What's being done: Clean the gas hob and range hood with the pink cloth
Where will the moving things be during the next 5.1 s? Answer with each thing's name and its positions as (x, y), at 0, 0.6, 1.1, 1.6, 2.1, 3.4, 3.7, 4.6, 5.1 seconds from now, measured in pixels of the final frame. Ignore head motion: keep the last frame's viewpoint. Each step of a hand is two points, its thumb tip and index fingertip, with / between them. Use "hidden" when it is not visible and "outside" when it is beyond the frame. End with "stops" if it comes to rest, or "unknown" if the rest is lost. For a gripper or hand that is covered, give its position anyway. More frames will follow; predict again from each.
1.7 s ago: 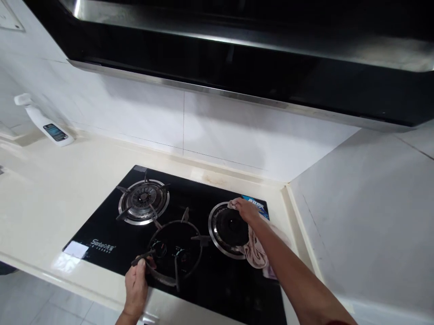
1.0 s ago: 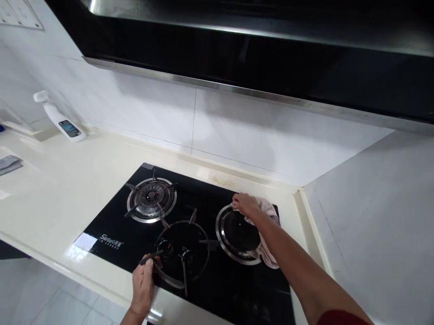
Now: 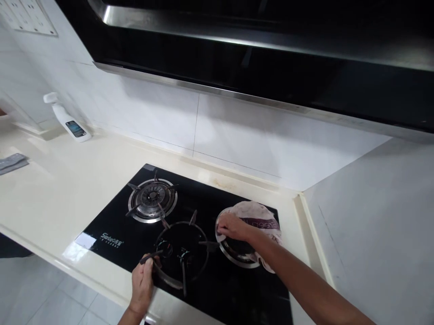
pink cloth: (256, 224) (275, 238) (282, 262) (274, 269) (266, 261) (265, 273) (269, 283) (274, 265) (273, 250)
right hand: (218, 230)/(219, 234) (247, 224)/(244, 215) (242, 269)/(245, 253) (230, 254)/(226, 238) (224, 249)/(222, 232) (219, 255)/(212, 244) (248, 270)/(256, 251) (291, 262)/(302, 249) (266, 246)/(263, 238)

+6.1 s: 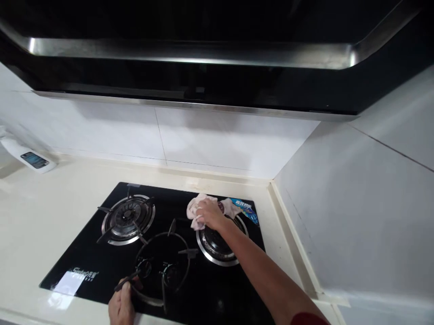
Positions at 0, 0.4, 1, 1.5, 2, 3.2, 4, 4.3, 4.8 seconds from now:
pink cloth: (205, 208) (228, 204) (221, 289) (199, 227) (194, 247) (248, 261) (232, 284) (232, 283) (229, 293)
black burner grate: (162, 264) (162, 263) (163, 253) (143, 240) (144, 238) (152, 246) (224, 229) stops
left hand: (127, 281)/(136, 288) (127, 280)/(136, 287) (140, 260)/(133, 286) (120, 256)/(120, 290) (121, 252)/(119, 287) (131, 261)/(133, 271) (208, 236)/(210, 241) (209, 238)/(213, 239) (207, 242)/(209, 237)
right hand: (198, 218)/(198, 217) (225, 211)/(223, 210) (220, 259)/(221, 260) (207, 208)/(207, 204) (185, 244)/(189, 224) (239, 254)/(246, 240) (224, 297)/(224, 277) (226, 299)/(224, 278) (224, 312)/(220, 288)

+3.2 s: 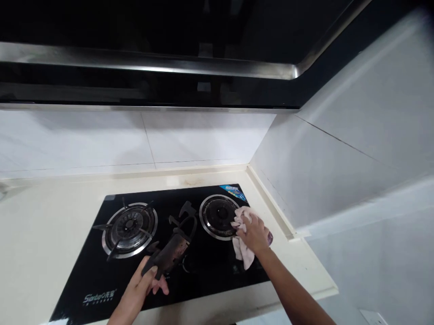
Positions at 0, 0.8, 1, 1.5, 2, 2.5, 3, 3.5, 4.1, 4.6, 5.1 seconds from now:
pink cloth: (248, 233) (240, 254) (240, 254) (240, 262) (264, 266) (254, 263) (199, 250) (175, 236) (193, 240) (193, 241) (198, 248)
black burner grate: (174, 244) (227, 212) (225, 212) (223, 214) stops
left hand: (158, 263)/(160, 272) (216, 222)/(217, 225) (216, 224)/(218, 224) (214, 228)/(214, 224) unknown
right hand: (239, 230)/(242, 217) (237, 267)/(234, 251) (238, 267)/(234, 252) (239, 278)/(232, 261) (260, 265)/(255, 249) (245, 278)/(245, 251) (206, 243)/(196, 236) (175, 250)/(168, 247) (192, 244)/(190, 238) (202, 249)/(194, 240) (210, 258)/(202, 246)

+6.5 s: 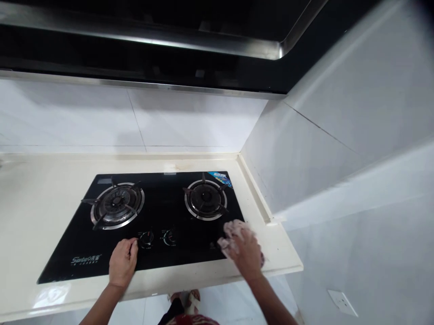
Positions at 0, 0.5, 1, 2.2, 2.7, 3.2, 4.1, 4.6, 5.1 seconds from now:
pink cloth: (237, 239) (237, 189) (285, 295) (192, 284) outside outside (179, 295) (191, 258) (173, 245)
left hand: (136, 243)/(138, 242) (138, 244)/(139, 243) (138, 243)/(138, 242) (138, 244)/(140, 244) (105, 274)/(113, 271) (99, 305)/(130, 281) outside/(160, 296) (86, 243)/(84, 239) (104, 227)/(104, 230)
right hand: (230, 245)/(228, 234) (236, 188)/(237, 183) (286, 302)/(282, 296) (187, 296)/(188, 270) outside (110, 323)/(120, 296) (185, 287)/(204, 266) (183, 265)/(193, 250) unknown

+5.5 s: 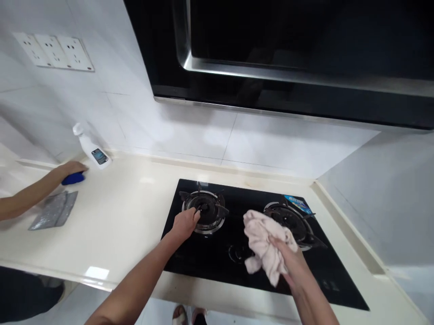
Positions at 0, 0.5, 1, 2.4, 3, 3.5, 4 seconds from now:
pink cloth: (267, 244) (225, 225) (198, 271) (245, 235) (262, 232) (284, 273) hidden
left hand: (198, 211)/(195, 217) (200, 203)/(199, 209) (196, 217)/(196, 221) (173, 254)/(171, 265) stops
right hand: (267, 236)/(268, 227) (220, 230)/(217, 219) (205, 293)/(199, 278) (244, 238)/(243, 226) (267, 240)/(259, 228) (280, 272)/(277, 259) unknown

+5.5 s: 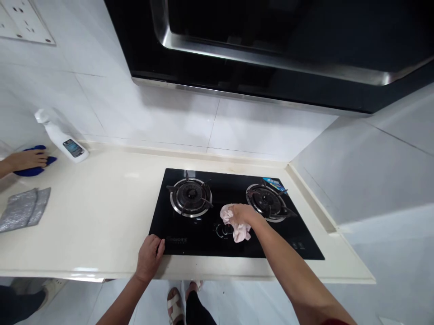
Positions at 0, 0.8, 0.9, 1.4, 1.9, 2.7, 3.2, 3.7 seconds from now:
pink cloth: (235, 223) (238, 254) (242, 269) (293, 249) (270, 230) (242, 208) (219, 218) (191, 238)
right hand: (230, 223)/(230, 217) (234, 252)/(236, 234) (242, 271)/(238, 251) (294, 245)/(298, 237) unknown

